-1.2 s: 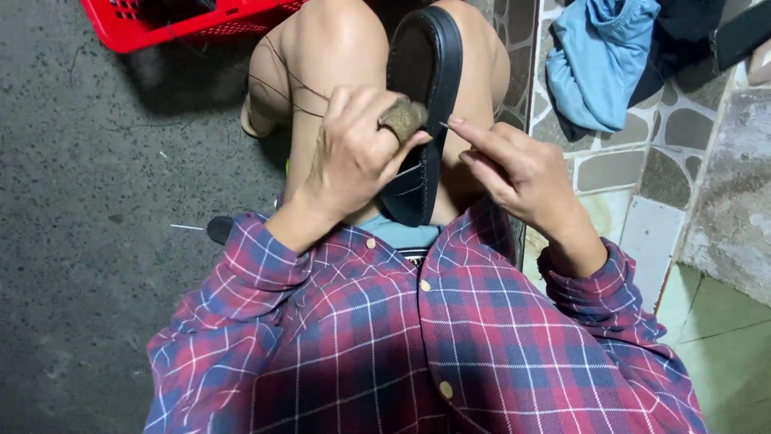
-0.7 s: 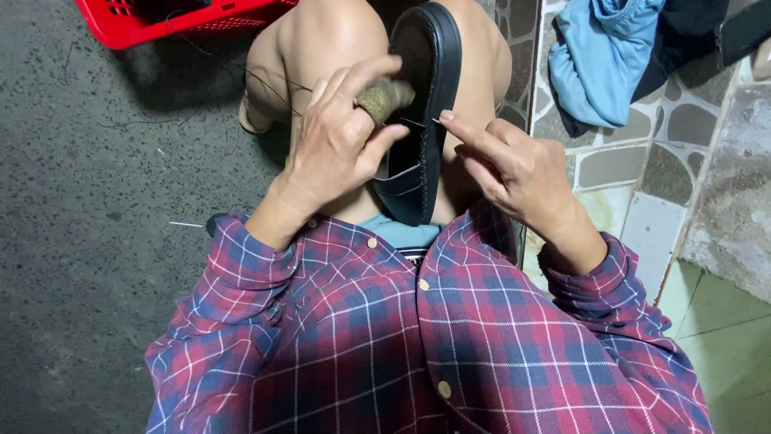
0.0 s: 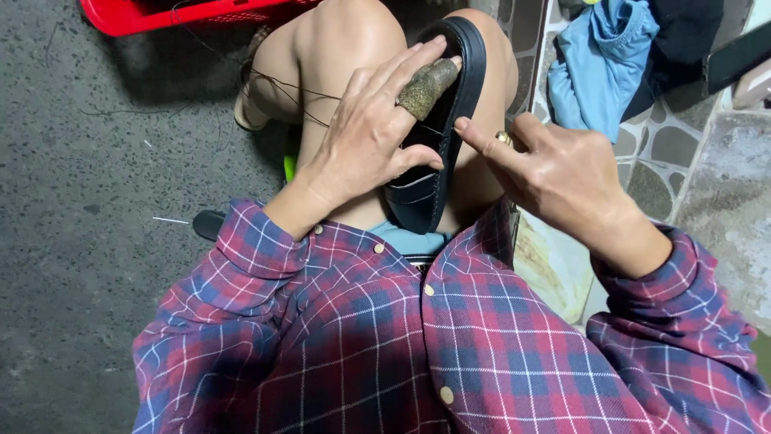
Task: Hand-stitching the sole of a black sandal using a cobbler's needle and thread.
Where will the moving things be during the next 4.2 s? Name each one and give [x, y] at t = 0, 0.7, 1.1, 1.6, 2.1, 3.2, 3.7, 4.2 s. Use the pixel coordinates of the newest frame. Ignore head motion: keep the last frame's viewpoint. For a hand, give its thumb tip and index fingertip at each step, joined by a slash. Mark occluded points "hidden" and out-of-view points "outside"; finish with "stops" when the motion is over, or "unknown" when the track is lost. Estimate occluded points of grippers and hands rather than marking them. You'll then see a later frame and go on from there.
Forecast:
wooden-handled cobbler's awl: [502, 140] [484, 134] [488, 133] [488, 137] [521, 158] [478, 168] [497, 155] [516, 143]
dark stitching thread: [301, 92] [406, 143] [314, 113] [408, 136] [325, 121] [351, 116] [438, 129] [459, 139]
left hand: [442, 171]/[404, 134] [386, 158]/[357, 158] [435, 169]/[442, 163] [422, 146]/[415, 132] [443, 125]/[444, 105] [436, 152]/[436, 165] [408, 132]/[410, 120] [433, 147]/[396, 150]
right hand: [497, 144]/[462, 123] [479, 162]/[459, 127] [475, 162]/[461, 128] [473, 171]/[459, 131] [558, 197]/[538, 158] [473, 179]/[470, 154] [764, 104]/[748, 74] [492, 141]/[505, 109]

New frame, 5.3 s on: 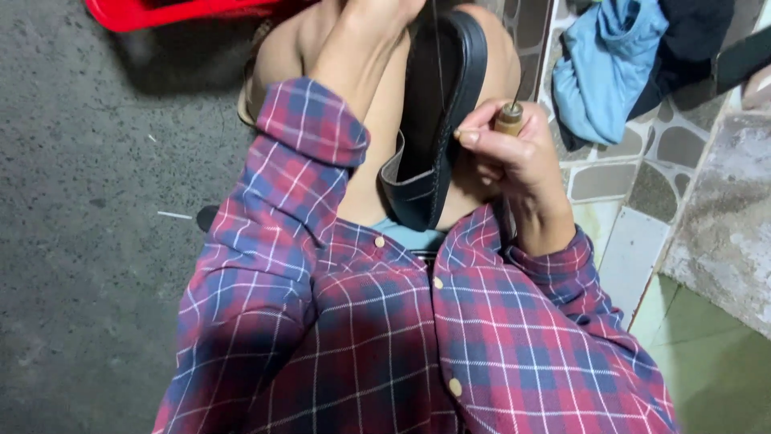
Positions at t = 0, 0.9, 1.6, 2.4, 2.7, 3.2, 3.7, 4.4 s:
wooden-handled cobbler's awl: [511, 116] [479, 134] [502, 135] [501, 112] [496, 113] [492, 113] [483, 106] [483, 117]
dark stitching thread: [440, 72] [322, 80] [298, 73] [298, 73] [298, 73] [298, 73] [298, 73] [301, 112]
black sandal: [435, 119] [435, 119] [435, 112] [427, 107] [424, 108] [425, 108] [428, 110] [431, 127]
left hand: [395, 21]/[381, 30] [81, 43]/[47, 48] [442, 157]/[454, 32] [447, 151]/[448, 37] [446, 150]/[448, 30] [445, 151]/[445, 28] [448, 150]/[448, 27] [405, 168]/[430, 141]
right hand: [461, 135]/[464, 137] [478, 150]/[461, 114] [476, 150]/[464, 105] [485, 122]/[458, 103] [482, 119]/[452, 101] [476, 122]/[452, 100] [465, 122]/[452, 96] [471, 127]/[450, 106]

